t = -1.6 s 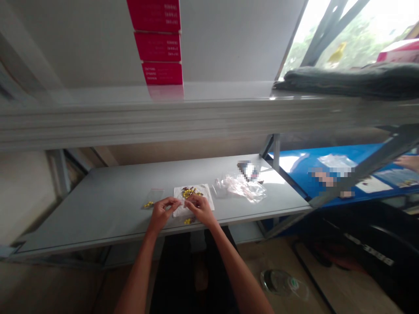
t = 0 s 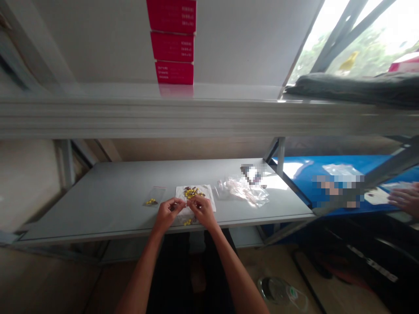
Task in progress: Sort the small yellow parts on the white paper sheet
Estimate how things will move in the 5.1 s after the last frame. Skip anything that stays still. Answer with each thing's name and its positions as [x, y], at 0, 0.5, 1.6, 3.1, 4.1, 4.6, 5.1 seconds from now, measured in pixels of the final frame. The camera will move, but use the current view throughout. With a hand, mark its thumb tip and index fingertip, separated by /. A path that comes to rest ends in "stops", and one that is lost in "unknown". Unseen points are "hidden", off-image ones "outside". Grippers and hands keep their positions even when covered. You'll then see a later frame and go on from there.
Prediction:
small clear zip bag: [187, 215] [186, 214] [185, 215] hidden [150, 199] stops
small clear zip bag: hidden hidden hidden [155, 194] [184, 201] [177, 204] [180, 203]
left hand: [185, 204]/[185, 205] [183, 202]/[183, 202] [182, 202]/[182, 205] [157, 194]/[158, 188] [191, 197]/[189, 195] [185, 201]/[180, 189] [184, 199]/[180, 188]
right hand: [189, 201]/[188, 206] [191, 199]/[189, 204] [189, 200]/[188, 211] [192, 195]/[189, 211] [195, 197]/[192, 199] [199, 201]/[196, 200] [200, 202]/[195, 200]

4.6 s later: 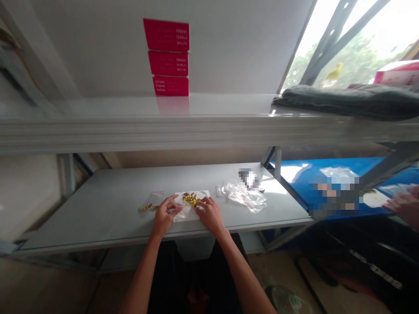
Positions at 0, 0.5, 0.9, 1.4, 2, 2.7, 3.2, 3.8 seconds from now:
left hand: [183, 206]/[178, 194] [182, 204]/[179, 193] [179, 203]/[179, 195] [183, 205]/[182, 200] [182, 205]/[183, 207] stops
right hand: [197, 206]/[194, 206] [198, 207]/[194, 205] [199, 206]/[195, 205] [191, 206]/[189, 208] [188, 209]/[184, 209] [187, 210]/[184, 211] [189, 209]/[182, 207] [196, 205]/[191, 203]

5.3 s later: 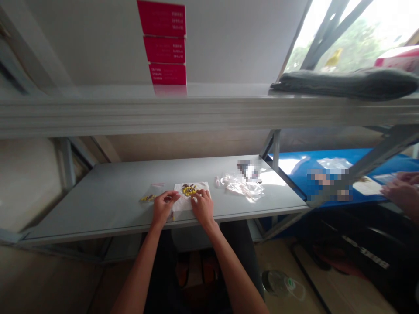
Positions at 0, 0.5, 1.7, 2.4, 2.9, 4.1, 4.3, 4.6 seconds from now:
right hand: [194, 198]/[190, 196] [186, 200]/[182, 202] [187, 200]/[185, 200] [200, 198]/[196, 192] [200, 196]/[195, 196] [197, 197]/[193, 198] [192, 196]/[191, 199] [188, 200]/[187, 201]

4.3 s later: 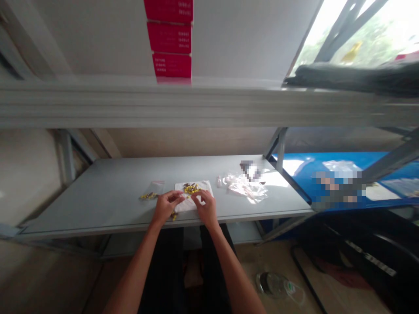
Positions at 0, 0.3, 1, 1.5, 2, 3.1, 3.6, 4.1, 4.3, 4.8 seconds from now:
small clear zip bag: [178, 207] [179, 207] [186, 208] [184, 206] [187, 207] [184, 205] [184, 206] [184, 208] [186, 206] [188, 207]

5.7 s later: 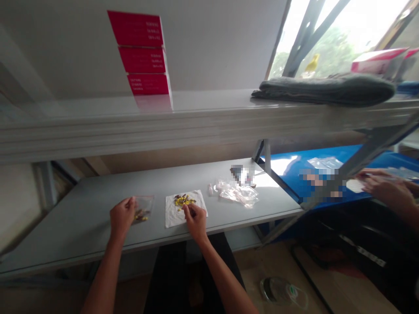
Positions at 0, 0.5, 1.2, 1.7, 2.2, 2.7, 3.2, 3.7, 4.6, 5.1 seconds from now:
small clear zip bag: hidden hidden [171, 210] [158, 217] [160, 221] [169, 220] [169, 223] [170, 223] [169, 223] [165, 220]
left hand: [135, 199]/[136, 203] [158, 214]/[154, 201] [176, 211]/[175, 204] [158, 206]/[157, 204] [166, 210]/[166, 212] [171, 210]/[169, 209] [170, 211]/[167, 212] [170, 211]/[169, 213] [168, 211]/[167, 212] [167, 209]/[168, 210]
right hand: [184, 206]/[184, 216] [215, 188]/[216, 177] [180, 205]/[174, 200] [180, 211]/[175, 209] [182, 211]/[179, 214] [174, 213]/[176, 211] [174, 210]/[175, 212] [174, 212]/[173, 214] [178, 214]/[169, 210] [186, 192]/[180, 192]

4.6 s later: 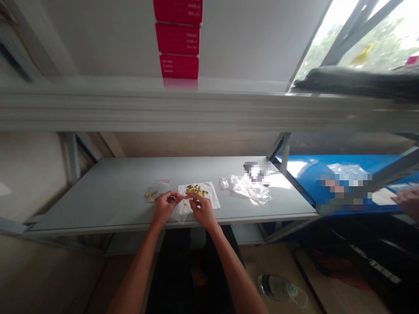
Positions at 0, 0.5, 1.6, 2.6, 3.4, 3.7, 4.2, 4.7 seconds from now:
small clear zip bag: [183, 208] [179, 205] [181, 205] [175, 201] [177, 202] [179, 203] stops
left hand: [183, 196]/[181, 197] [181, 194]/[182, 196] [183, 195]/[183, 198] [175, 190]/[176, 187] [179, 192]/[180, 192] stops
right hand: [192, 201]/[184, 196] [199, 182]/[193, 181] [189, 195]/[189, 197] [214, 170]/[210, 168] [214, 168]/[211, 170] [190, 196]/[187, 196] [189, 197]/[186, 198] [188, 200]/[183, 200]

